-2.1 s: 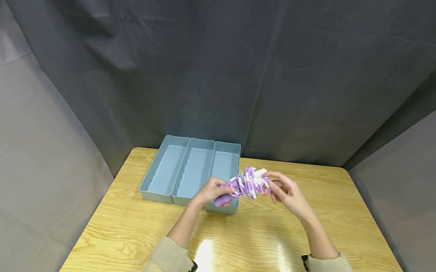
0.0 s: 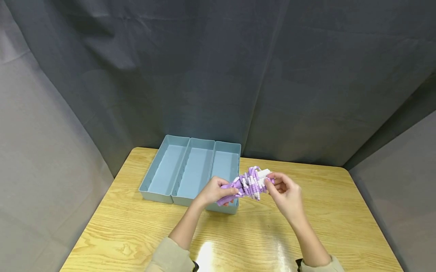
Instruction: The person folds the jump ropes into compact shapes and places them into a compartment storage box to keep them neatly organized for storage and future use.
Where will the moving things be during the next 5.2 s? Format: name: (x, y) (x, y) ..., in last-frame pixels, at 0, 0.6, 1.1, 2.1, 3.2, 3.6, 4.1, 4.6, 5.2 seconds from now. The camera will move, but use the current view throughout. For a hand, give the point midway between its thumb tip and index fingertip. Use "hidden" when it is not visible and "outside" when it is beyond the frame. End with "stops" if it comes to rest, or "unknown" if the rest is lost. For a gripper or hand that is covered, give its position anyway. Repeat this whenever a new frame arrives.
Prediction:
purple and white beaded jump rope: (248, 184) (249, 182) (249, 186) (248, 186) (249, 193) (248, 194) (247, 190) (244, 185) (232, 174)
left hand: (241, 193) (243, 191) (242, 193) (241, 193) (239, 199) (239, 200) (241, 198) (239, 194) (232, 185)
right hand: (271, 178) (277, 177) (278, 178) (277, 178) (271, 177) (269, 176) (268, 174) (270, 164) (266, 166)

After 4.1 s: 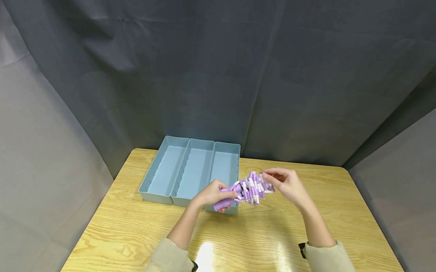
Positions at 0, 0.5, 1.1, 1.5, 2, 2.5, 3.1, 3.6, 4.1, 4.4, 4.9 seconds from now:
purple and white beaded jump rope: (246, 190) (243, 185) (232, 175) (226, 172) (223, 169) (223, 167) (225, 165) (227, 168) (226, 171) stops
left hand: (241, 198) (238, 195) (231, 185) (227, 182) (226, 179) (228, 177) (231, 173) (233, 174) (232, 177) stops
right hand: (267, 175) (268, 165) (264, 167) (253, 173) (244, 180) (244, 185) stops

